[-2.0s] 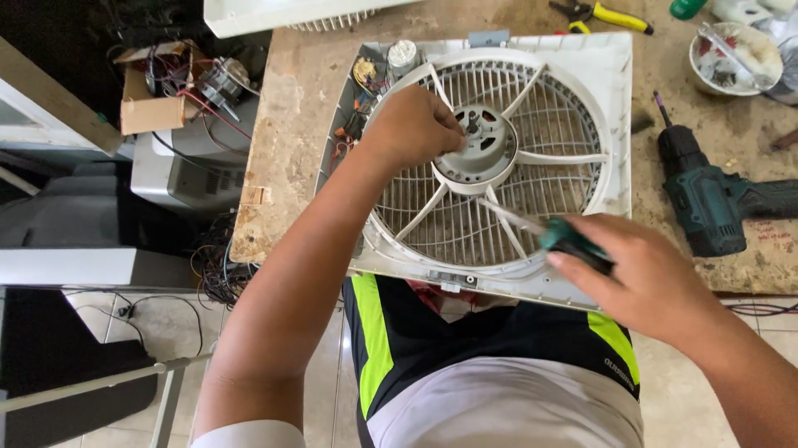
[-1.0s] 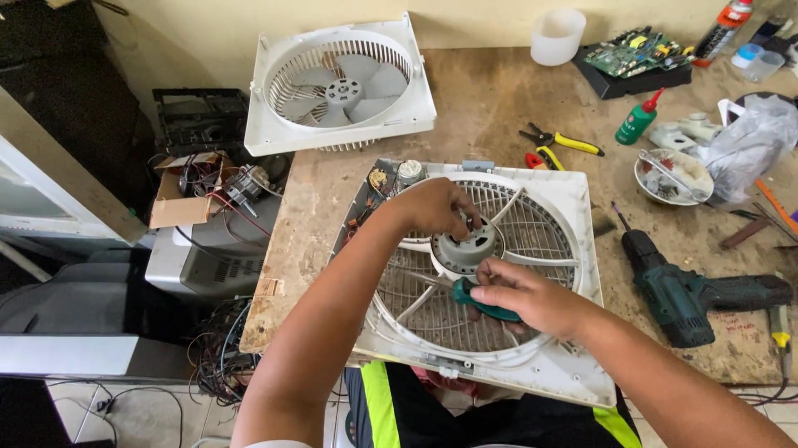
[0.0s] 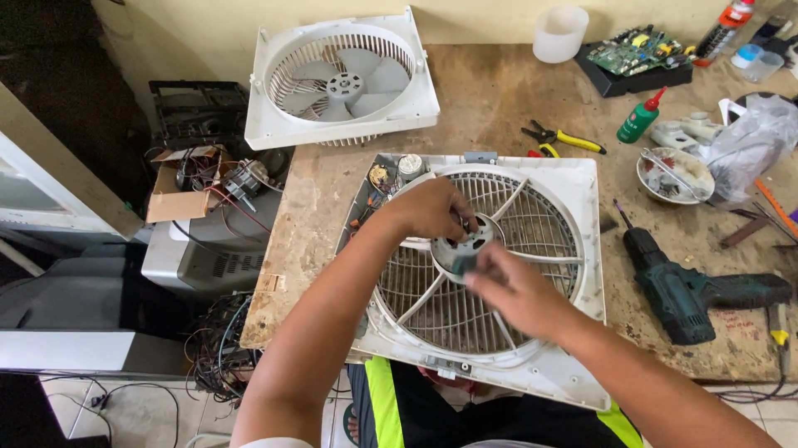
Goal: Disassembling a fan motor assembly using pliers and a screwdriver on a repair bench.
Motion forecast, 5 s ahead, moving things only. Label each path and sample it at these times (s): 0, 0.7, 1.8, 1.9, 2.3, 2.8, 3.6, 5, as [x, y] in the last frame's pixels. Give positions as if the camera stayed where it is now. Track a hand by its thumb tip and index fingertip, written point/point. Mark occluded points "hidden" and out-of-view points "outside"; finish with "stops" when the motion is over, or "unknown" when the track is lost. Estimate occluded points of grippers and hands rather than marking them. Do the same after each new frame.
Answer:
white fan housing with grille and motor: [470, 261] [475, 259] [469, 259] [469, 259] [469, 259] [451, 281] [419, 306] hidden
green-handled needle-nose pliers: [466, 264] [502, 279] [605, 281] [613, 286] stops
left hand: [467, 238]/[475, 228] [478, 247]/[481, 237] [560, 234]/[557, 227] [614, 221]/[607, 218] [643, 235]/[624, 166] [420, 388]/[404, 362] [331, 369]/[325, 364] unknown
right hand: [473, 285]/[480, 277] [507, 304]/[518, 294] [621, 287]/[630, 273] [648, 257]/[647, 244] [647, 193]/[646, 185] [502, 160]/[497, 162] [470, 175]/[470, 173] [682, 163]/[679, 158]

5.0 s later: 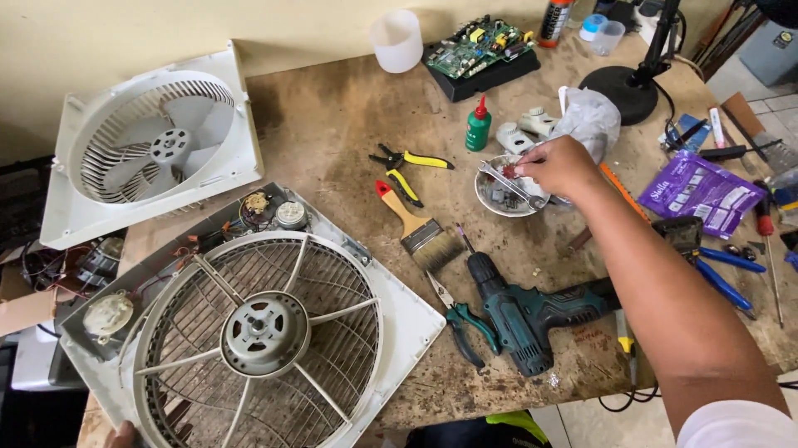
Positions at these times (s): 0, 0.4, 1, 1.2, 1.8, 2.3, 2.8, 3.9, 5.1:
white fan housing with grille and motor: hidden [263, 344] [268, 354] [271, 348] [264, 352] [277, 348] [264, 356] [259, 362] [256, 366]
right hand: [522, 168]/[521, 162] [529, 174]/[530, 170] [254, 333]/[242, 323] [260, 330]/[252, 314] [236, 337]/[242, 314] [252, 338]/[261, 319] [256, 351]/[259, 344] [257, 347]/[262, 338] [251, 334]/[261, 324]

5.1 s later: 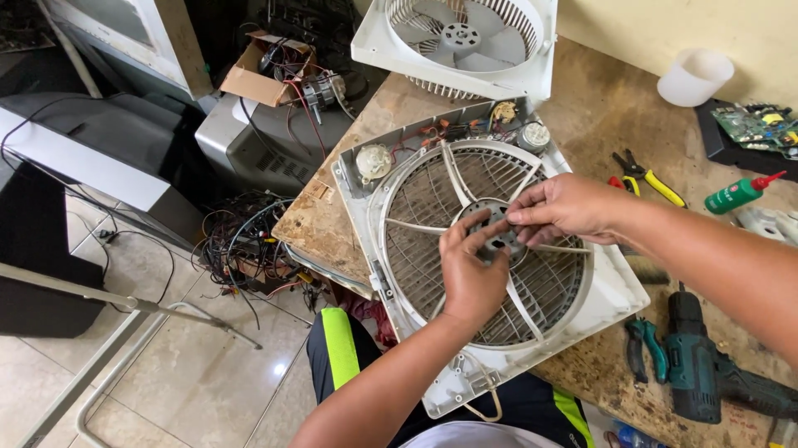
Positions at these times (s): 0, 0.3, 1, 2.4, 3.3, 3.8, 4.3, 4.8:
white fan housing with grille and motor: [486, 246] [490, 246] [521, 240] [519, 230] [506, 243] stops
red cloth rag: [437, 369] [437, 369] [437, 369] hidden hidden hidden hidden [449, 392]
left hand: [508, 255]/[508, 225] [503, 250]/[491, 213] [499, 236]/[484, 207] [495, 261]/[478, 179] [278, 271]/[278, 254] [389, 309]/[393, 319] [489, 267]/[481, 270] [424, 370]/[407, 356]
right hand: [513, 220]/[512, 218] [512, 207]/[507, 205] [740, 239]/[736, 229] [678, 202]/[675, 207] [666, 272]/[668, 248] outside/[514, 441] outside [447, 403]/[444, 404]

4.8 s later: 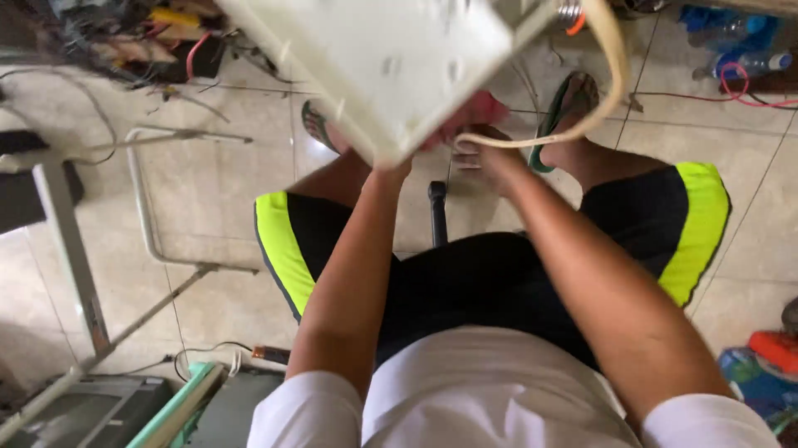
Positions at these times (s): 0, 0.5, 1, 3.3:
white fan housing with grille and motor: [387, 56] [387, 56] [387, 56] outside
red cloth rag: [464, 121] [284, 260] [110, 123] outside
left hand: [422, 105]/[395, 95] [187, 221]/[204, 218] outside unknown
right hand: [463, 136]/[461, 137] [292, 288]/[285, 237] unknown

